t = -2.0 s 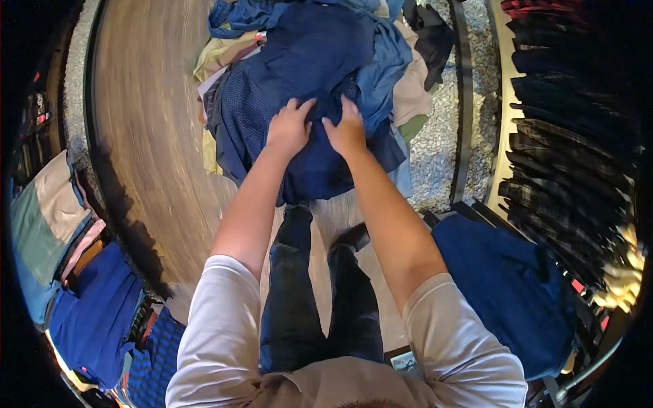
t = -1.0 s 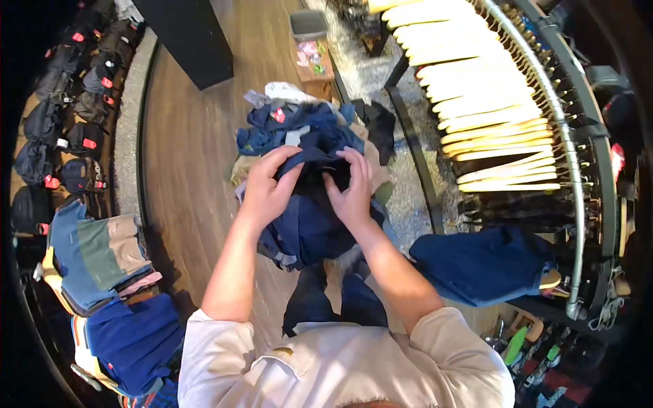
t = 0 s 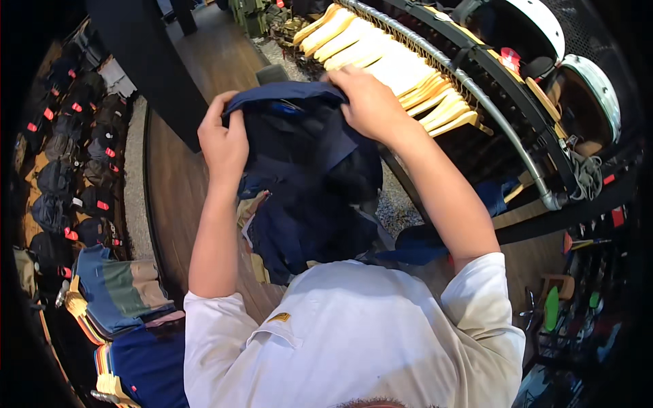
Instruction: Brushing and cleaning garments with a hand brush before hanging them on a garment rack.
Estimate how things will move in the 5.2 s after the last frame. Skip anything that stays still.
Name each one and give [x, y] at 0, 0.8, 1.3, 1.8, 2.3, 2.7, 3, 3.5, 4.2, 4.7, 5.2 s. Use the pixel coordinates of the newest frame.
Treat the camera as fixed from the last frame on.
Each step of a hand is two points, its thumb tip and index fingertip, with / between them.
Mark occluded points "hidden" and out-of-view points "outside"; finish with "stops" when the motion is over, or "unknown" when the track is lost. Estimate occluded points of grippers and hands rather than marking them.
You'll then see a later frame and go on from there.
navy button-up shirt: [306, 153] [349, 173] [367, 188] [348, 191] [345, 184] [342, 201] [337, 195] [344, 216] [354, 204] [359, 186] [365, 194]
wooden hanger: [464, 119] [464, 119] [460, 116] [475, 111] [464, 105] [438, 126] [437, 138] [379, 152] [389, 141] [373, 101] [330, 111]
left hand: [241, 103]/[241, 97] [316, 126]/[318, 133] [357, 142]/[356, 147] [328, 134]/[326, 141] [322, 132]/[318, 138] [316, 131]/[313, 137] [313, 130]/[308, 136] [355, 142]/[343, 135] [365, 154]/[372, 119] [356, 124]/[352, 95] [306, 127]/[314, 107]
right hand: [346, 97]/[332, 86] [388, 136]/[380, 136] [456, 123]/[467, 112] [479, 122]/[470, 113] [465, 102]/[456, 102] [431, 122]/[429, 122] [431, 132]/[431, 135] [374, 149]/[375, 149] [372, 140]/[375, 143] [399, 165]/[415, 161] [447, 170]/[451, 164]

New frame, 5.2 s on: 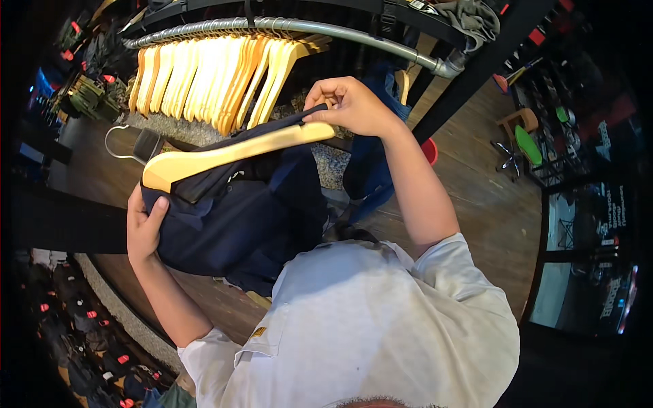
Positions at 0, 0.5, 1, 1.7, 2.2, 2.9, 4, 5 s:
navy button-up shirt: [250, 209] [239, 198] [219, 205] [240, 203] [230, 219] [237, 213] [247, 175] [332, 144]
wooden hanger: [171, 167] [162, 153] [149, 156] [170, 185] [142, 196] [184, 173] [185, 112] [339, 79]
left hand: [165, 197]/[161, 172] [157, 184]/[149, 156] [140, 191]/[127, 158] [185, 184]/[161, 173] [151, 199]/[136, 190] [190, 180]/[179, 156] [193, 110]/[182, 106] [330, 21]/[319, 48]
right hand: [311, 123]/[310, 114] [327, 123]/[329, 113] [301, 119]/[296, 121] [298, 109]/[308, 108] [287, 109]/[282, 107] [285, 150]/[285, 127] [279, 95]/[289, 85] [366, 106]/[376, 110]

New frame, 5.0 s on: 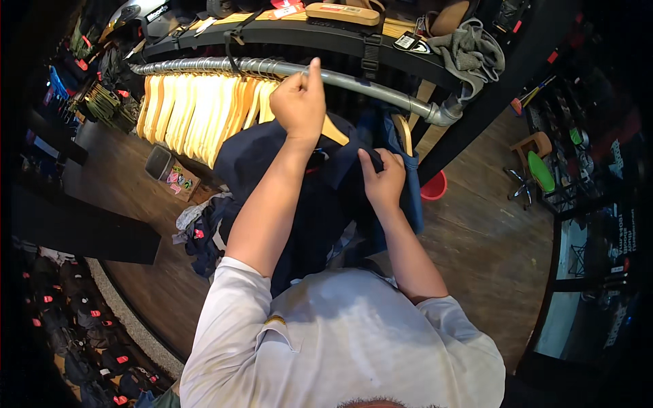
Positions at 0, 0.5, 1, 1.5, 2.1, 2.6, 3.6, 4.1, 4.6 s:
navy button-up shirt: [321, 194] [333, 180] [325, 178] [313, 182] [316, 191] [309, 200] [306, 219] [277, 172] [285, 178]
wooden hanger: [329, 126] [331, 113] [324, 110] stops
left hand: [318, 63]/[308, 93] [318, 116]/[312, 110] [314, 159]/[317, 140] [300, 162]/[307, 143] [305, 173]/[308, 165] [310, 178]/[308, 173] [321, 182]/[319, 182] [337, 180]/[323, 183] [337, 172]/[331, 177]
right hand: [360, 152]/[371, 155] [374, 147]/[380, 153] [328, 185]/[359, 165] [328, 175]/[334, 171] [326, 187]/[329, 190] [325, 184]/[329, 186] [324, 188]/[330, 184] [337, 177]/[338, 174] [341, 175]/[342, 167]

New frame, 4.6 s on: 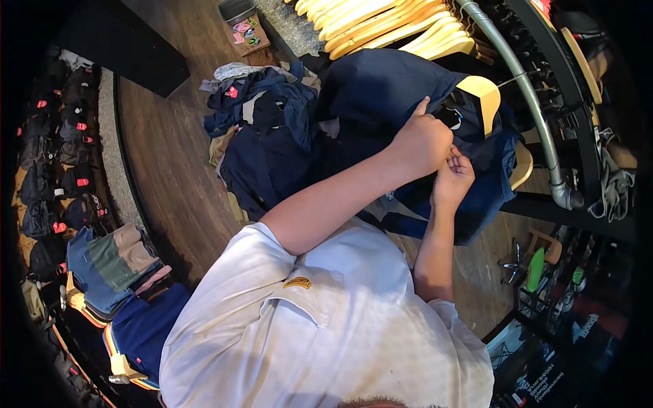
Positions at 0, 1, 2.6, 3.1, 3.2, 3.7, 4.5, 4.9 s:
navy button-up shirt: [388, 107] [382, 119] [403, 158] [419, 165] [419, 164] [425, 150] [427, 149] [426, 156]
left hand: [446, 147]/[436, 145] [453, 148]/[448, 149] [438, 140]/[431, 143] [445, 147]/[440, 145] [443, 148]/[438, 143] [428, 119]/[445, 117] [435, 124]/[439, 119] [433, 116]/[433, 109]
right hand: [438, 148]/[444, 142] [447, 148]/[454, 146] [436, 146]/[446, 143] [450, 153]/[450, 145] [449, 154]/[452, 146] [464, 143]/[474, 140] [452, 163]/[454, 152] [471, 164]/[473, 154]

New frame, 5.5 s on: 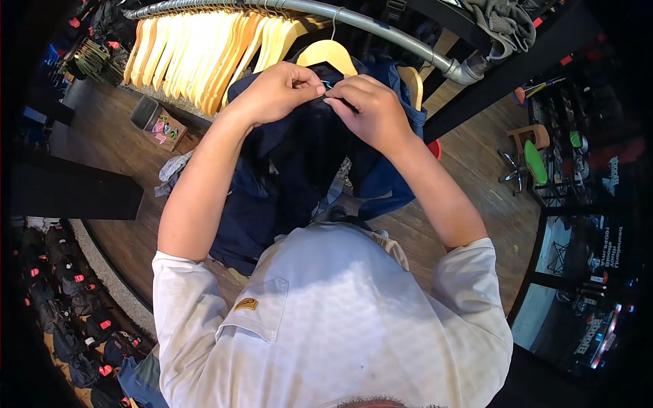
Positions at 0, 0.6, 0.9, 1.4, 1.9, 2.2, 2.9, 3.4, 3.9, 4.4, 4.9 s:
navy button-up shirt: [311, 138] [310, 142] [313, 137] [317, 133] [314, 124] [316, 121] [251, 136] [182, 202] [184, 236] [184, 233] [200, 181]
wooden hanger: [329, 52] [329, 52] [329, 52] [329, 52] [329, 52] [335, 50] [271, 72] [170, 94] [110, 146] [114, 142] [70, 94]
left hand: [321, 92]/[322, 95] [327, 102]/[324, 102] [322, 98]/[320, 91] [318, 104]/[318, 93] [289, 68]/[285, 50] [294, 65]/[291, 58] [167, 121]/[170, 116] [102, 163]/[107, 165] [120, 177]/[118, 159] [113, 164]/[114, 147] [73, 153]/[81, 130]
right hand: [332, 105]/[334, 94] [339, 99]/[337, 87] [341, 99]/[339, 89] [334, 100]/[331, 88] [341, 84]/[351, 60] [345, 69]/[356, 63] [289, 82]/[286, 62] [190, 95]/[194, 86] [127, 141]/[138, 119] [71, 94]/[93, 70] [129, 64]/[144, 40]

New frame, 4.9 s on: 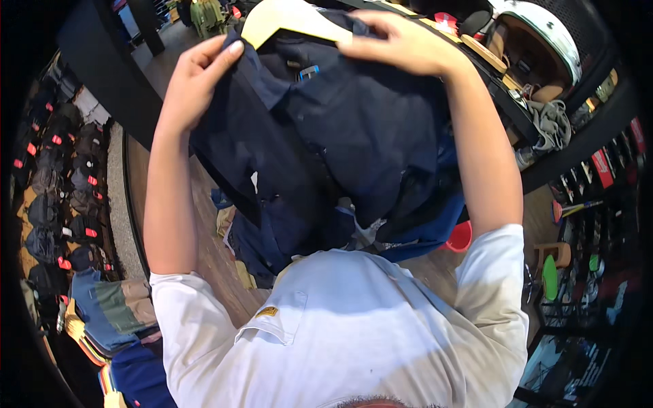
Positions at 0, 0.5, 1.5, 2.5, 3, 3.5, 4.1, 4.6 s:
navy button-up shirt: [326, 143] [328, 115] [304, 130] [355, 86] [335, 74] [303, 84] [301, 88] [319, 72]
wooden hanger: [283, 14] [401, 3] [285, 13] outside hidden hidden hidden hidden
wooden hand brush: [484, 53] [484, 53] [484, 53] [430, 65] [359, 82] [316, 197] [328, 213] [337, 162]
left hand: [244, 52]/[252, 45] [196, 77]/[201, 62] [260, 32]/[260, 13] outside outside outside outside outside
right hand: [339, 36]/[343, 29] [394, 23]/[407, 24] [392, 125]/[399, 124] [439, 80]/[452, 60] [375, 100]/[373, 85] [338, 191]/[326, 184] [339, 204]/[330, 198] [351, 170]/[346, 158]

